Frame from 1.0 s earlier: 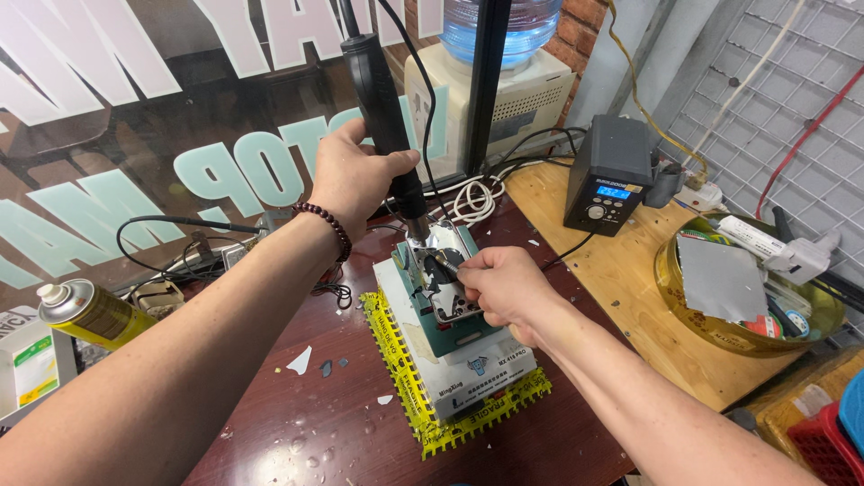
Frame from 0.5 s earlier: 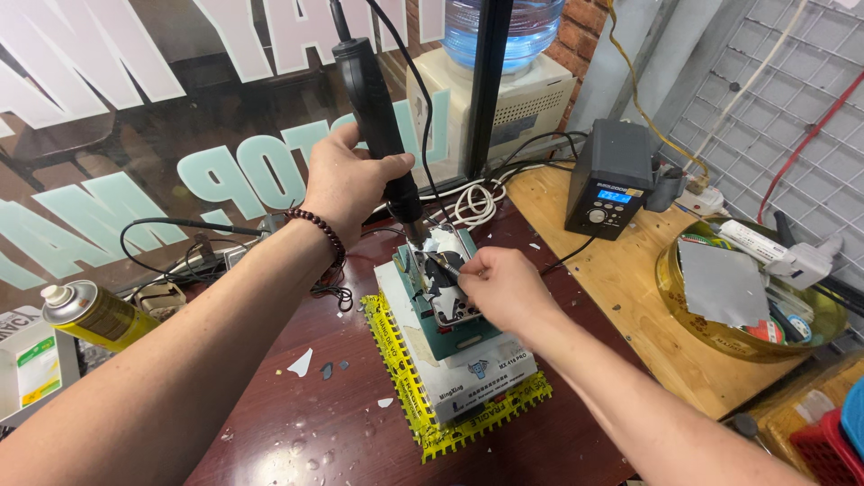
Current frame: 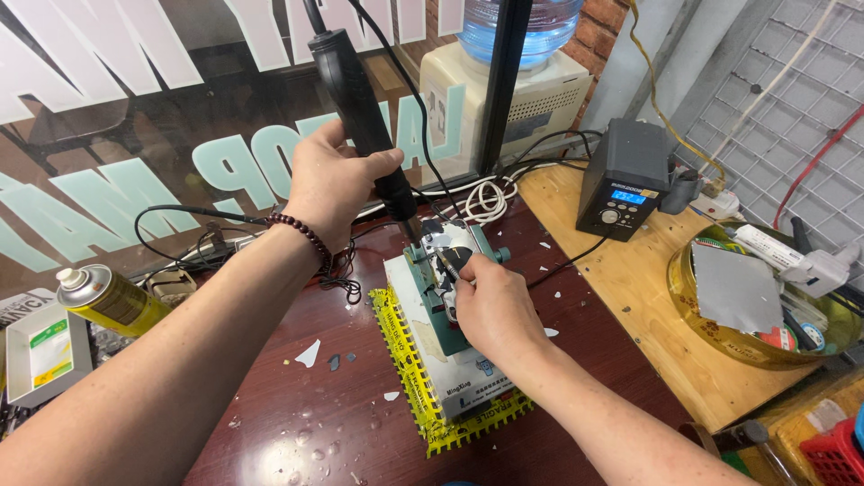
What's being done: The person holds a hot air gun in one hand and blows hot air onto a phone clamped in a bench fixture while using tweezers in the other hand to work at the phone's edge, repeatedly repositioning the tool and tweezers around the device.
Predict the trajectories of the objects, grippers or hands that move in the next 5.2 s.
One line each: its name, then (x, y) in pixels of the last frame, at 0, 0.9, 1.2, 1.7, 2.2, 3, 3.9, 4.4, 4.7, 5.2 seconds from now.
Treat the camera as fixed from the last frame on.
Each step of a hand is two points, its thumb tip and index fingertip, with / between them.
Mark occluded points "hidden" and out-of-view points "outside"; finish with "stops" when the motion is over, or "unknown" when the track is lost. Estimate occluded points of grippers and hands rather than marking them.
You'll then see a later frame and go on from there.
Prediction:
black hot air gun: (366, 128) (398, 130) (387, 122) (365, 132) (390, 124) (397, 120) (312, 211) (357, 115) (394, 113) (388, 112)
metal tweezers: (448, 267) (455, 265) (451, 265) (459, 263) (455, 269) (462, 263) (458, 253) (448, 255) (450, 256) (456, 239)
left hand: (399, 156)/(387, 136) (428, 157)/(416, 136) (418, 153)/(405, 128) (399, 163)/(389, 142) (422, 155)/(409, 134) (430, 149)/(419, 125) (336, 230)/(333, 214) (390, 131)/(377, 120) (423, 139)/(409, 124) (416, 137)/(402, 122)
right hand: (462, 280)/(465, 279) (468, 268)/(468, 273) (463, 272)/(465, 274) (473, 275)/(476, 278) (465, 282)/(469, 280) (475, 265)/(476, 271) (473, 264)/(477, 268) (464, 265)/(464, 267) (461, 262)/(462, 263) (464, 260)/(468, 257)

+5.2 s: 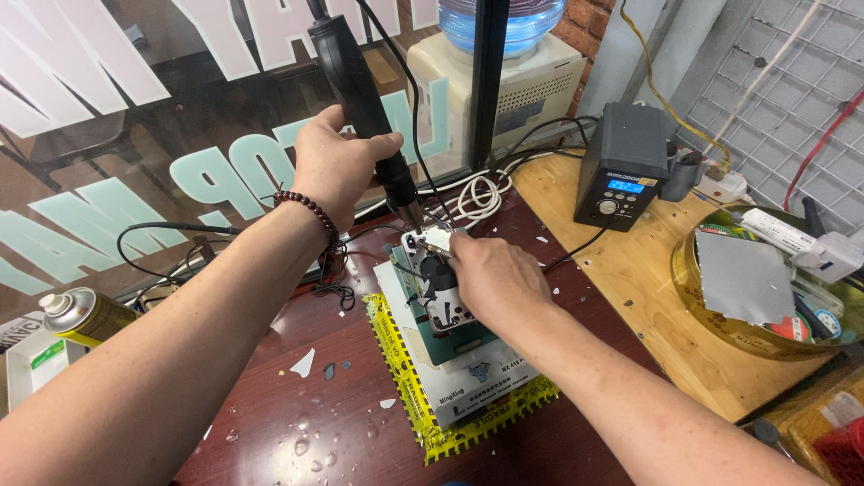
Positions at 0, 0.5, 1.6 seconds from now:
left hand: (396, 139)/(382, 123) (396, 119)/(375, 101) (392, 137)/(375, 126)
right hand: (456, 261)/(460, 258) (472, 249)/(474, 245) (466, 262)/(470, 263)

